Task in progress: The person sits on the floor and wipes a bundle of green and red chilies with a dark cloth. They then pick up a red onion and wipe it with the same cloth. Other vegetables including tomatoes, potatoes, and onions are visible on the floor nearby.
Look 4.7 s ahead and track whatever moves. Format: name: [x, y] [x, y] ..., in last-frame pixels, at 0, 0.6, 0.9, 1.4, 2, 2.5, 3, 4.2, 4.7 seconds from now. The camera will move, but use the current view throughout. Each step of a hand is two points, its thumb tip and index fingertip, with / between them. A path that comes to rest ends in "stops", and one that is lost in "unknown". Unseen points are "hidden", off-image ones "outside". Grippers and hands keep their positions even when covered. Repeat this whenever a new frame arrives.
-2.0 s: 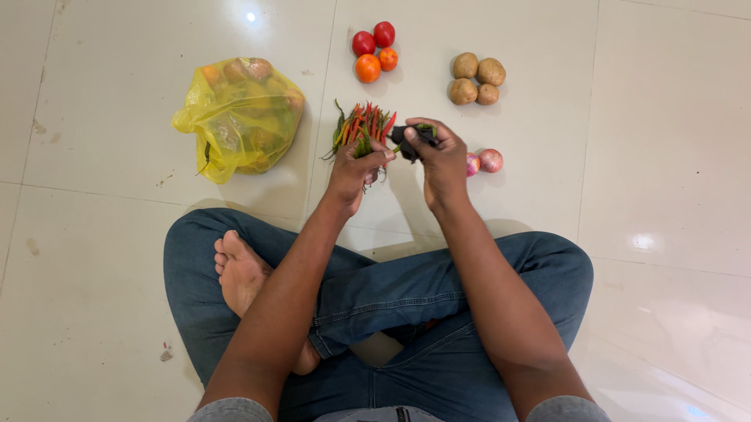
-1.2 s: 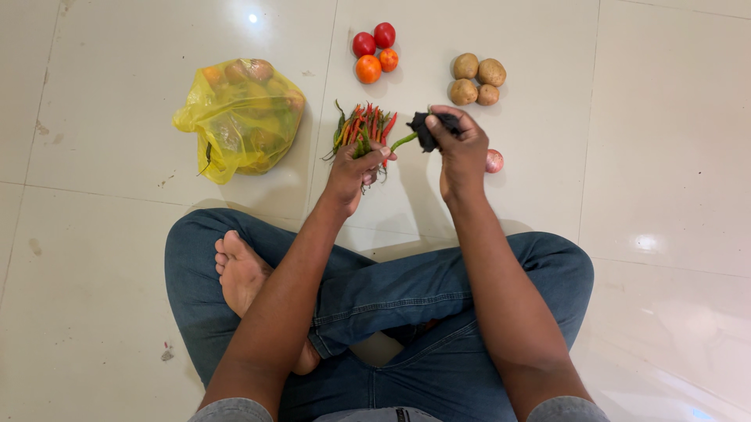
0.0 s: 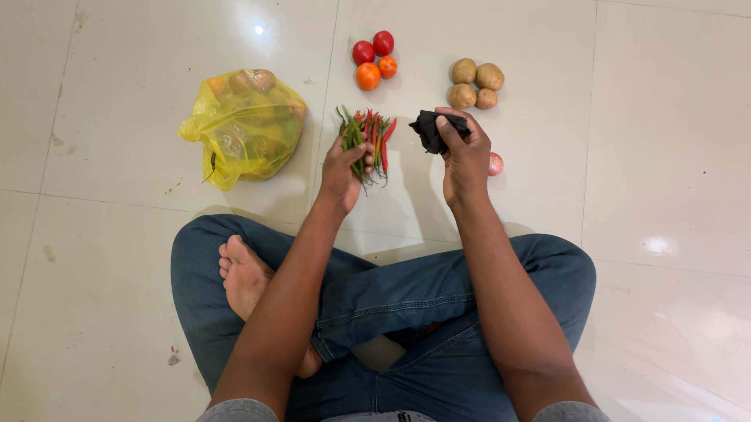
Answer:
black cloth: [438, 130] [424, 134] [412, 144] [424, 137] [405, 145] [413, 147] [393, 148] [422, 137] [403, 150]
bunch of green chilies: [354, 143] [363, 142] [367, 150] [377, 156] [365, 149] [360, 148] [359, 148] [373, 156] [368, 156]
green chili: hidden [394, 129] [411, 137] [418, 139] [404, 123] [401, 122] [398, 121] [411, 145] [417, 136]
left hand: [363, 145]/[362, 136] [388, 153]/[379, 146] [392, 157]/[377, 152] [391, 153]/[399, 161] [393, 155]/[387, 151] [391, 155]/[385, 148] [389, 156]/[382, 149] [397, 158]/[396, 157] [394, 161]/[389, 157]
right hand: [441, 120]/[440, 111] [427, 131]/[428, 119] [402, 145]/[407, 129] [420, 136]/[425, 119] [416, 146]/[404, 123] [424, 157]/[411, 124] [412, 150]/[396, 130] [431, 131]/[435, 116] [404, 146]/[407, 129]

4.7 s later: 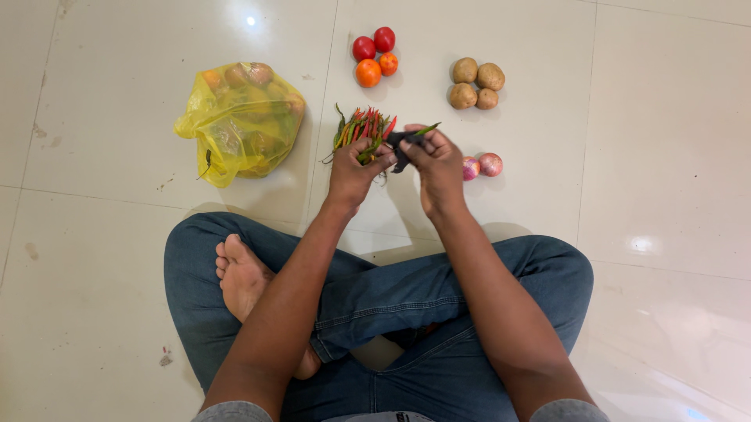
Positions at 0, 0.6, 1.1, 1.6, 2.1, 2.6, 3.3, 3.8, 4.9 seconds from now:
black cloth: [404, 148] [410, 146] [406, 150] [453, 119] [444, 122] [436, 124] [422, 135] [421, 144] [399, 142]
bunch of green chilies: [368, 154] [374, 158] [374, 157] [368, 156] [335, 144] [343, 141] [371, 147] [355, 145] [363, 144]
green chili: [419, 134] [424, 132] [417, 136] [404, 135] [349, 125] hidden hidden hidden hidden
green chili: hidden hidden hidden hidden hidden hidden [391, 137] [404, 154] [396, 116]
left hand: [394, 159]/[389, 154] [398, 160]/[383, 156] [393, 161]/[374, 158] [388, 156]/[364, 159] [352, 144]/[343, 150] [346, 138]/[344, 135] [384, 147]/[383, 143] [368, 136]/[377, 142] [385, 150]/[377, 144]
right hand: [406, 144]/[408, 127] [410, 144]/[416, 126] [399, 151]/[403, 135] [459, 112]/[465, 100] [446, 116]/[451, 104] [455, 118]/[446, 101] [421, 134]/[428, 117] [409, 141]/[417, 127] [418, 153]/[402, 122]

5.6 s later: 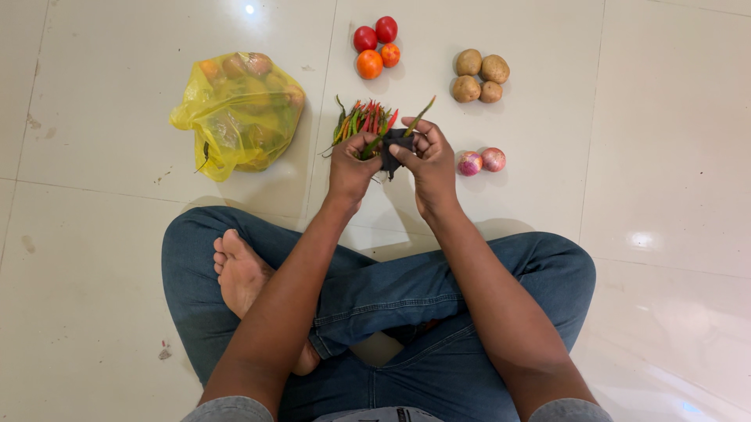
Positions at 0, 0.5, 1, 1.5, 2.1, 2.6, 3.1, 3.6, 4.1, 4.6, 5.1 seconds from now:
black cloth: [397, 150] [413, 136] [430, 127] [439, 126] [438, 127] [443, 123] [438, 127] [416, 135] [410, 143] [406, 149] [413, 157]
bunch of green chilies: [373, 145] [379, 146] [377, 146] [381, 147] [376, 148] [329, 140] [345, 134] [355, 134] [347, 140] [352, 152] [363, 161]
green chili: [414, 123] [428, 124] [410, 140] [413, 142] [412, 137] [346, 110] hidden hidden hidden hidden hidden
green chili: hidden hidden hidden hidden hidden hidden hidden hidden hidden [370, 149] [404, 128]
left hand: [386, 155]/[385, 148] [397, 152]/[394, 149] [392, 146]/[395, 152] [398, 156]/[394, 150] [396, 156]/[387, 151] [342, 134]/[335, 136] [352, 136]/[340, 133] [359, 133]/[365, 117] [369, 133]/[365, 130] [364, 146]/[387, 115] [373, 147]/[387, 134]
right hand: [393, 150]/[404, 120] [411, 139]/[427, 111] [436, 124]/[447, 105] [444, 121]/[454, 104] [442, 122]/[451, 105] [448, 118]/[456, 101] [444, 121]/[449, 102] [425, 128]/[424, 114] [415, 138]/[411, 122] [404, 144]/[398, 129] [406, 140]/[404, 138]

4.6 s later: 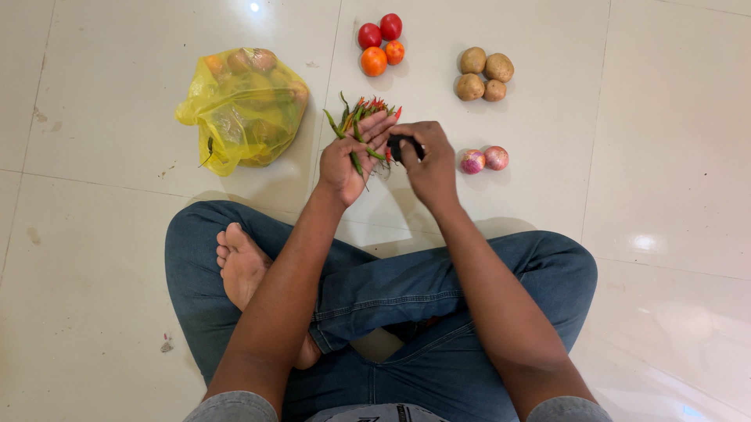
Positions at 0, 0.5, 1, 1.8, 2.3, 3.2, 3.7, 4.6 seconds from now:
black cloth: [405, 148] [412, 155] [415, 144] [396, 138] [413, 139] [398, 152] [406, 143] [444, 127]
bunch of green chilies: [351, 150] [361, 160] [361, 140] [360, 140] [365, 143] [366, 145] [371, 145] [329, 131]
green chili: [368, 148] [402, 126] [401, 116] [401, 113] [418, 128] [411, 132] [418, 124] [347, 109]
left hand: [363, 144]/[385, 113] [372, 145]/[385, 132] [388, 143]/[389, 131] [390, 145]/[383, 140] [396, 156]/[388, 150] [392, 158]/[379, 147] [391, 149]/[383, 139] [344, 133]/[339, 128]
right hand: [402, 142]/[396, 127] [405, 138]/[403, 137] [423, 124]/[420, 126] [409, 143]/[404, 112] [422, 131]/[439, 110] [396, 150]/[406, 126] [404, 140]/[420, 114] [454, 117]/[464, 103]

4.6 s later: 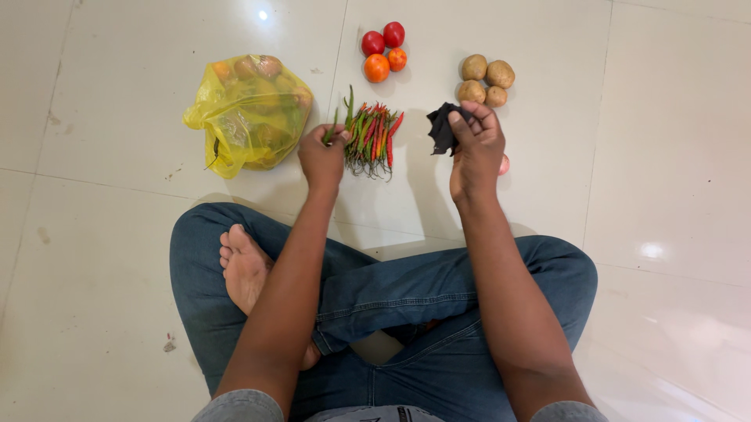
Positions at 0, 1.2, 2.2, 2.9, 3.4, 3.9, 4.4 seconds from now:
black cloth: [446, 127] [421, 136] [414, 133] [404, 142] [404, 140] [400, 146] [403, 146]
bunch of green chilies: [331, 131] [374, 128] [397, 110] [425, 119] [429, 122] [414, 114] [417, 116]
left hand: [346, 133]/[342, 128] [378, 135]/[376, 119] [382, 142]/[384, 135] [390, 153]/[379, 143] [391, 153]/[373, 139] [391, 156]/[375, 134] [394, 158]/[383, 134]
right hand: [455, 116]/[465, 103] [443, 117]/[438, 125] [440, 124]/[432, 116] [405, 139]/[423, 112] [407, 137]/[421, 115] [397, 143]/[412, 121] [402, 142]/[413, 124]

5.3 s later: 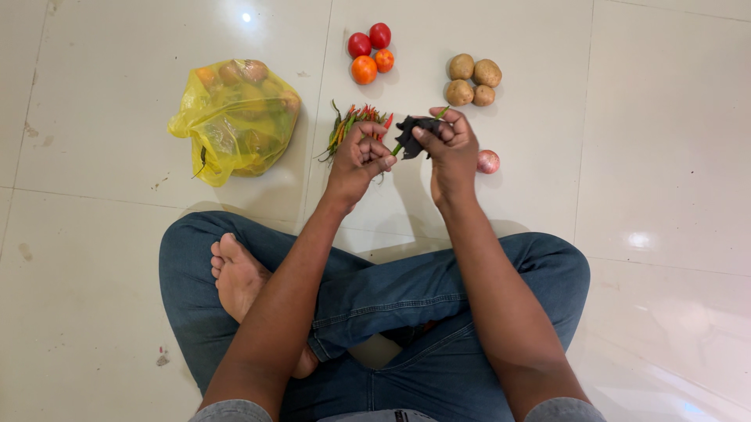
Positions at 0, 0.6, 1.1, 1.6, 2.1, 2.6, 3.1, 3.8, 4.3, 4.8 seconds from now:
black cloth: [415, 134] [451, 118] [438, 126] [435, 125] [432, 134] [430, 142] [429, 135] [421, 138] [417, 139] [414, 137]
yellow plastic bag of vegetables: [236, 121] [236, 121] [236, 121] [236, 121] [247, 119] [255, 116] [254, 113] [253, 111] [254, 110] [248, 113]
bunch of green chilies: [417, 132] [324, 108] [340, 129] [343, 126] hidden hidden hidden hidden hidden hidden
left hand: [392, 160]/[384, 132] [316, 140]/[313, 135] [331, 148]/[325, 141] [333, 145]/[326, 137] [238, 119]/[220, 109] [321, 163]/[314, 139] [251, 133]/[237, 121] [249, 135]/[228, 120] [247, 128]/[227, 119] [233, 113]/[222, 88]
right hand: [420, 133]/[434, 113] [460, 114]/[471, 97] [447, 119]/[454, 103] [480, 109]/[454, 111] [445, 132]/[449, 117] [440, 134]/[441, 122] [431, 136]/[437, 121] [425, 128]/[428, 120] [422, 129]/[425, 128] [427, 125]/[422, 127]

